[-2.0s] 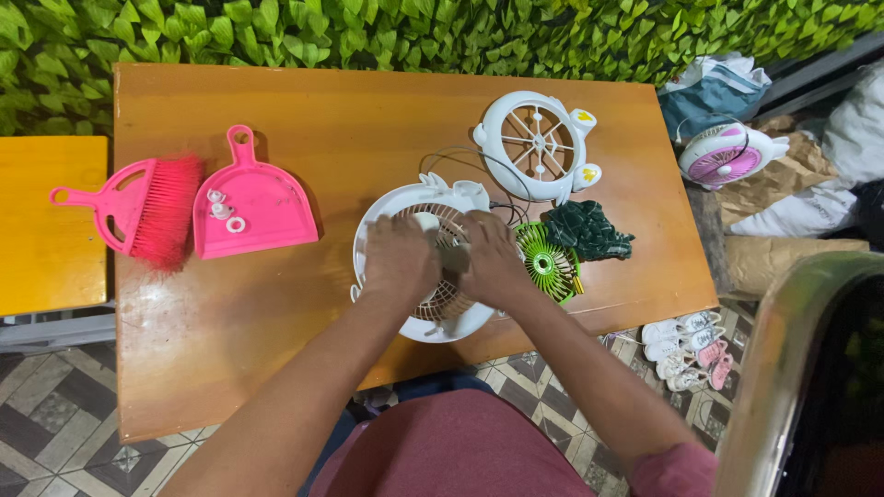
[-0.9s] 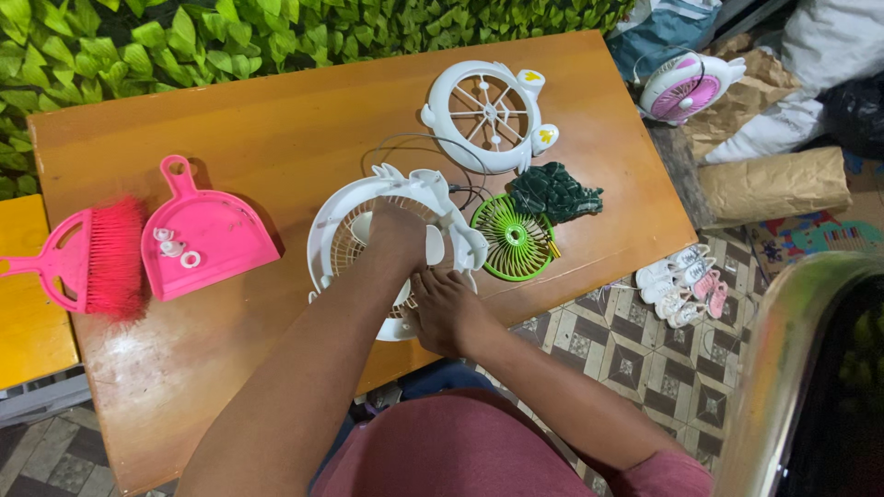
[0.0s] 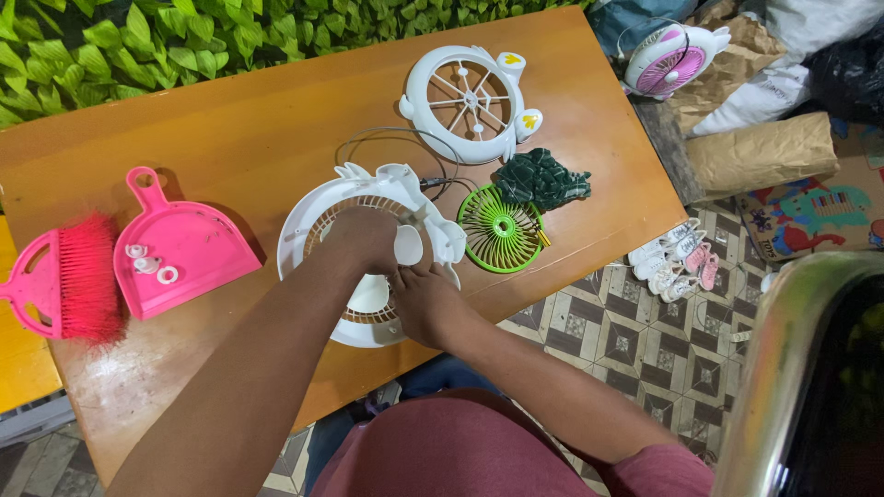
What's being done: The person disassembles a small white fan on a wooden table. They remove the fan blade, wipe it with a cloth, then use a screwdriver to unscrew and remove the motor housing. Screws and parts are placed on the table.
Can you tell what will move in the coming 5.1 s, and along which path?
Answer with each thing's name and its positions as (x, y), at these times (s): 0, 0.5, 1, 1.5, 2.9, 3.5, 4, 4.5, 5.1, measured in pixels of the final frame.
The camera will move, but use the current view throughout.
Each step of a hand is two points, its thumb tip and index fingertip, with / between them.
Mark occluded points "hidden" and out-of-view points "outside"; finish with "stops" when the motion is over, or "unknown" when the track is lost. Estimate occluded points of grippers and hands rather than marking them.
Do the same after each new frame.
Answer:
white fan body with rear grille: (367, 257) (350, 260) (348, 256) (345, 258) (343, 257) (344, 272) (340, 275) (353, 285) (355, 283)
white three-blade fan propeller: (377, 260) (359, 264) (360, 260) (359, 258) (358, 259) (351, 267) (338, 272) (342, 291) (344, 289)
left hand: (382, 270)/(377, 252) (372, 277)/(365, 253) (360, 285)/(356, 260) (363, 289)/(357, 259) (358, 276)/(359, 252) (353, 286)/(364, 233) (286, 264)/(220, 227) (298, 304)/(260, 282) (302, 304)/(265, 279)
right hand: (398, 304)/(393, 273) (392, 305)/(381, 269) (385, 299)/(380, 279) (382, 307)/(378, 284) (377, 310)/(376, 294) (379, 309)/(371, 283) (351, 285)/(362, 267) (337, 295)/(368, 288) (334, 297)/(367, 281)

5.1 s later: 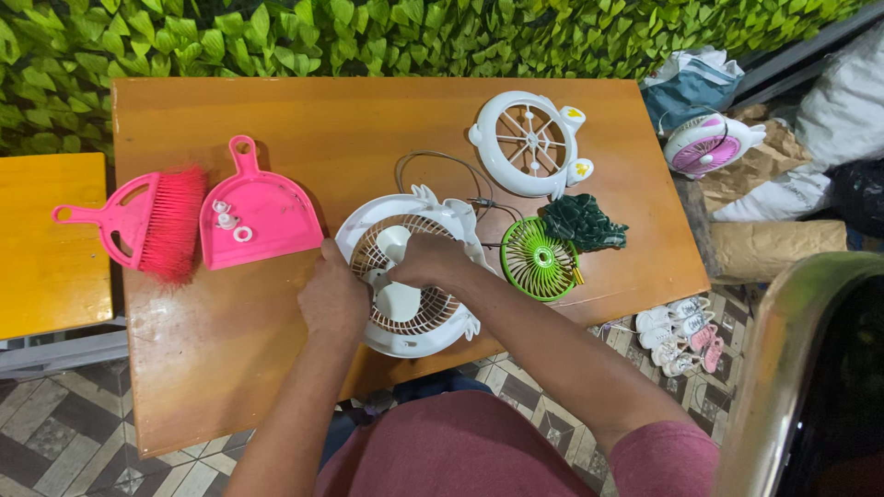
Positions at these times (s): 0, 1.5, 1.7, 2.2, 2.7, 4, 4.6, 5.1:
white fan body with rear grille: (410, 272) (407, 268) (406, 269) (404, 272) (406, 272) (395, 246) (395, 250) (402, 251)
white three-blade fan propeller: (398, 276) (406, 275) (403, 274) (400, 276) (402, 273) (493, 256) (469, 246) (529, 262)
left hand: (359, 281)/(332, 251) (389, 288)/(392, 258) (377, 286)/(375, 270) (381, 290)/(376, 290) (387, 277)/(377, 275) (407, 272)/(382, 226) (444, 294)/(430, 267) (440, 329)/(428, 306)
right hand: (390, 281)/(418, 273) (408, 275)/(423, 269) (408, 279)/(424, 269) (406, 281)/(423, 273) (397, 272)/(421, 267) (506, 248)/(490, 250) (485, 250)/(474, 244) (537, 264)/(533, 267)

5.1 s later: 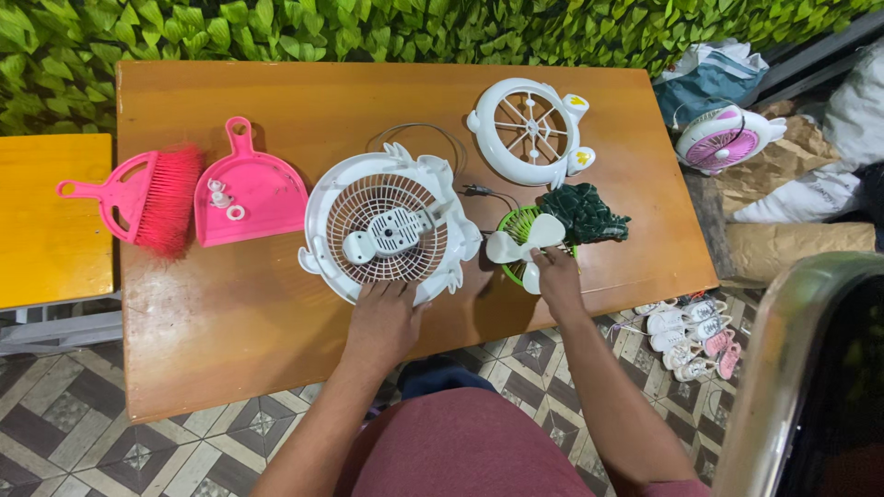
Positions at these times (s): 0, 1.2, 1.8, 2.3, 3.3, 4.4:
white three-blade fan propeller: (528, 251) (530, 248) (530, 248) (535, 246) (465, 271) (448, 269)
dark green checked cloth: (583, 214) (583, 214) (583, 214) (583, 214) (587, 200) (511, 239)
left hand: (425, 308)/(415, 285) (427, 312)/(415, 293) (419, 314)/(407, 289) (453, 345)/(451, 320) (470, 284)/(476, 283) (459, 290)/(458, 285)
right hand: (533, 252)/(530, 256) (595, 229)/(611, 217) (571, 248)/(582, 247) (556, 267)/(559, 263) (595, 213)/(612, 200) (537, 254)/(536, 228)

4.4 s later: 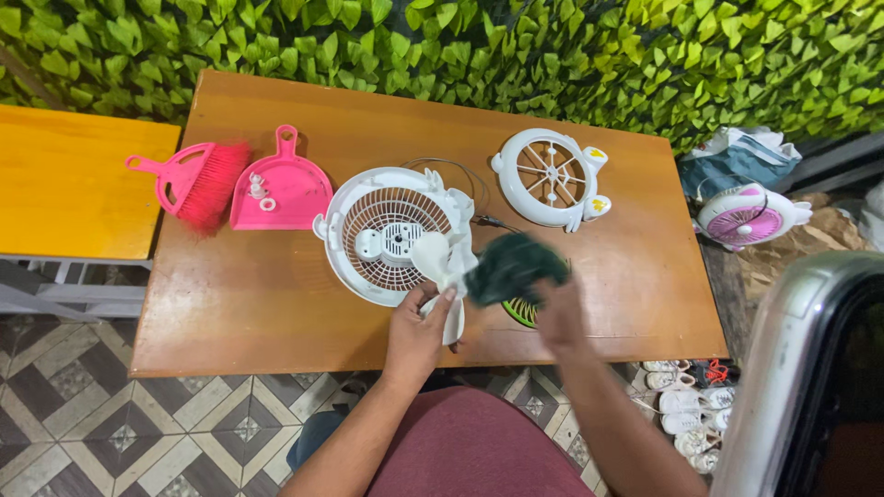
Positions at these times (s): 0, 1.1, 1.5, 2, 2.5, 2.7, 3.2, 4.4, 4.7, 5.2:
white three-blade fan propeller: (446, 280) (417, 279) (419, 284) (394, 277) (420, 309) (438, 301) (425, 283) (408, 281) (408, 263) (407, 260)
dark green checked cloth: (514, 268) (468, 277) (497, 248) (425, 288) (415, 287) (423, 245) (439, 235) (443, 270) (463, 261) (433, 246)
left hand: (449, 291)/(450, 291) (412, 276)/(415, 289) (411, 285)/(416, 285) (410, 291)/(409, 264) (429, 321)/(427, 311) (436, 322)/(436, 305) (419, 298)/(418, 297) (395, 256)/(396, 276) (384, 248)/(393, 268) (384, 245)/(400, 255)
right hand: (531, 277)/(533, 252) (461, 284)/(465, 269) (486, 254)/(492, 249) (433, 309)/(443, 269) (430, 294)/(428, 261) (439, 268)/(434, 234) (435, 267)/(440, 235) (421, 287)/(428, 271) (463, 269)/(459, 248) (431, 264)/(438, 246)

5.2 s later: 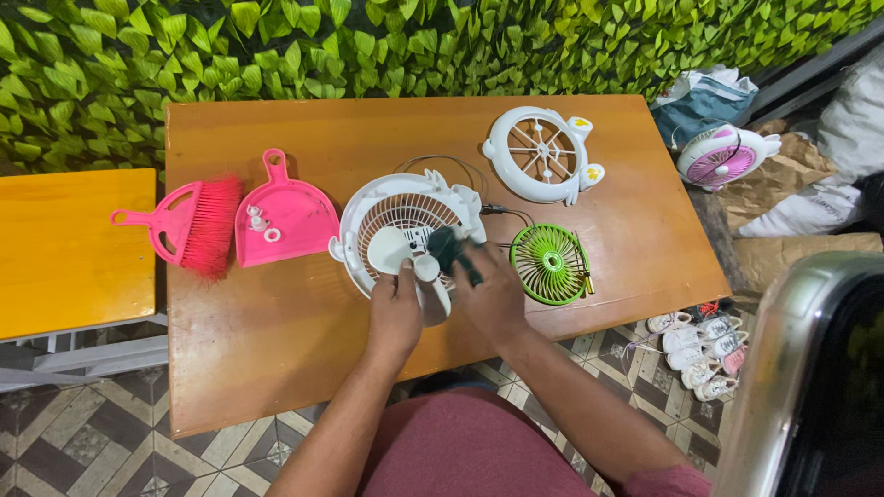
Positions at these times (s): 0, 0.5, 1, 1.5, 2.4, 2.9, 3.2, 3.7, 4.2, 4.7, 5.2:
white three-blade fan propeller: (423, 268) (436, 259) (424, 260) (423, 253) (440, 268) (430, 250) (430, 279) (419, 292) (431, 249) (420, 281) (417, 274)
dark green checked cloth: (453, 253) (471, 268) (507, 253) (437, 268) (507, 276) (419, 287) (494, 235) (435, 260) (396, 284) (434, 262) (489, 254)
left hand: (405, 261)/(420, 267) (410, 264)/(421, 253) (399, 270)/(414, 255) (403, 274)/(416, 263) (412, 284)/(425, 267) (391, 263)/(425, 253) (361, 269)/(416, 261) (371, 270)/(419, 263) (355, 264)/(414, 243) (398, 267)/(418, 254) (410, 298)/(411, 258)
right hand: (455, 271)/(459, 252) (456, 280)/(454, 267) (518, 240)/(495, 243) (453, 297)/(450, 275) (520, 261)/(493, 262) (414, 315)/(417, 293) (485, 252)/(482, 242) (440, 300)/(432, 265) (411, 324)/(402, 295) (437, 300)/(435, 267) (499, 264)/(489, 243)

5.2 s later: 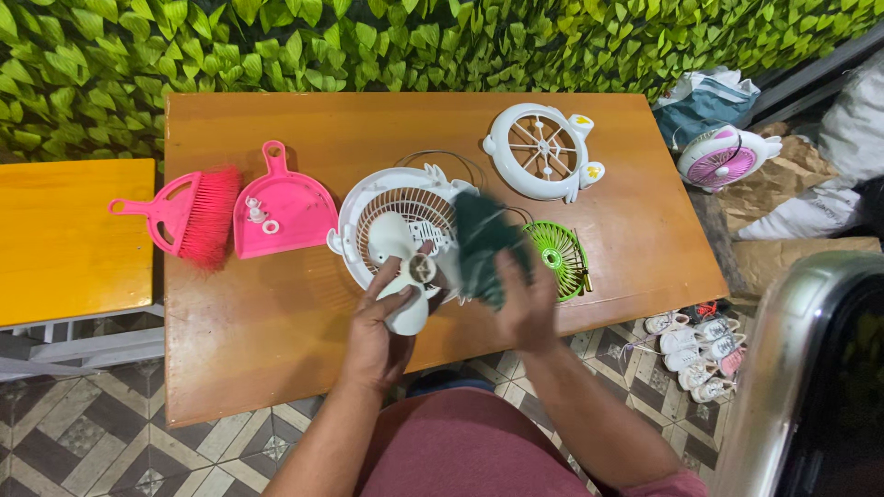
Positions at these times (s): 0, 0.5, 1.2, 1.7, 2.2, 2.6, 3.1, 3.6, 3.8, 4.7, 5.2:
white three-blade fan propeller: (416, 269) (403, 262) (414, 277) (427, 295) (427, 315) (427, 316) (430, 325) (441, 275) (428, 299) (465, 285) (424, 260)
dark green checked cloth: (488, 248) (450, 251) (486, 240) (469, 231) (445, 284) (407, 276) (404, 280) (469, 224) (447, 257) (481, 227) (486, 265)
left hand: (408, 293)/(409, 253) (391, 280)/(401, 251) (398, 299)/(407, 265) (408, 317)/(418, 282) (405, 329)/(418, 296) (409, 325)/(420, 301) (410, 328)/(421, 309) (422, 295)/(423, 272) (439, 298)/(447, 295) (402, 294)/(413, 277) (411, 277)/(414, 265)
right hand: (497, 259)/(488, 238) (451, 289)/(452, 267) (486, 258)/(481, 244) (485, 235)/(471, 222) (448, 277)/(432, 266) (431, 286)/(422, 269) (418, 305)/(409, 279) (464, 205)/(462, 215) (451, 224)/(447, 244) (476, 210)/(464, 218) (523, 205)/(473, 217)

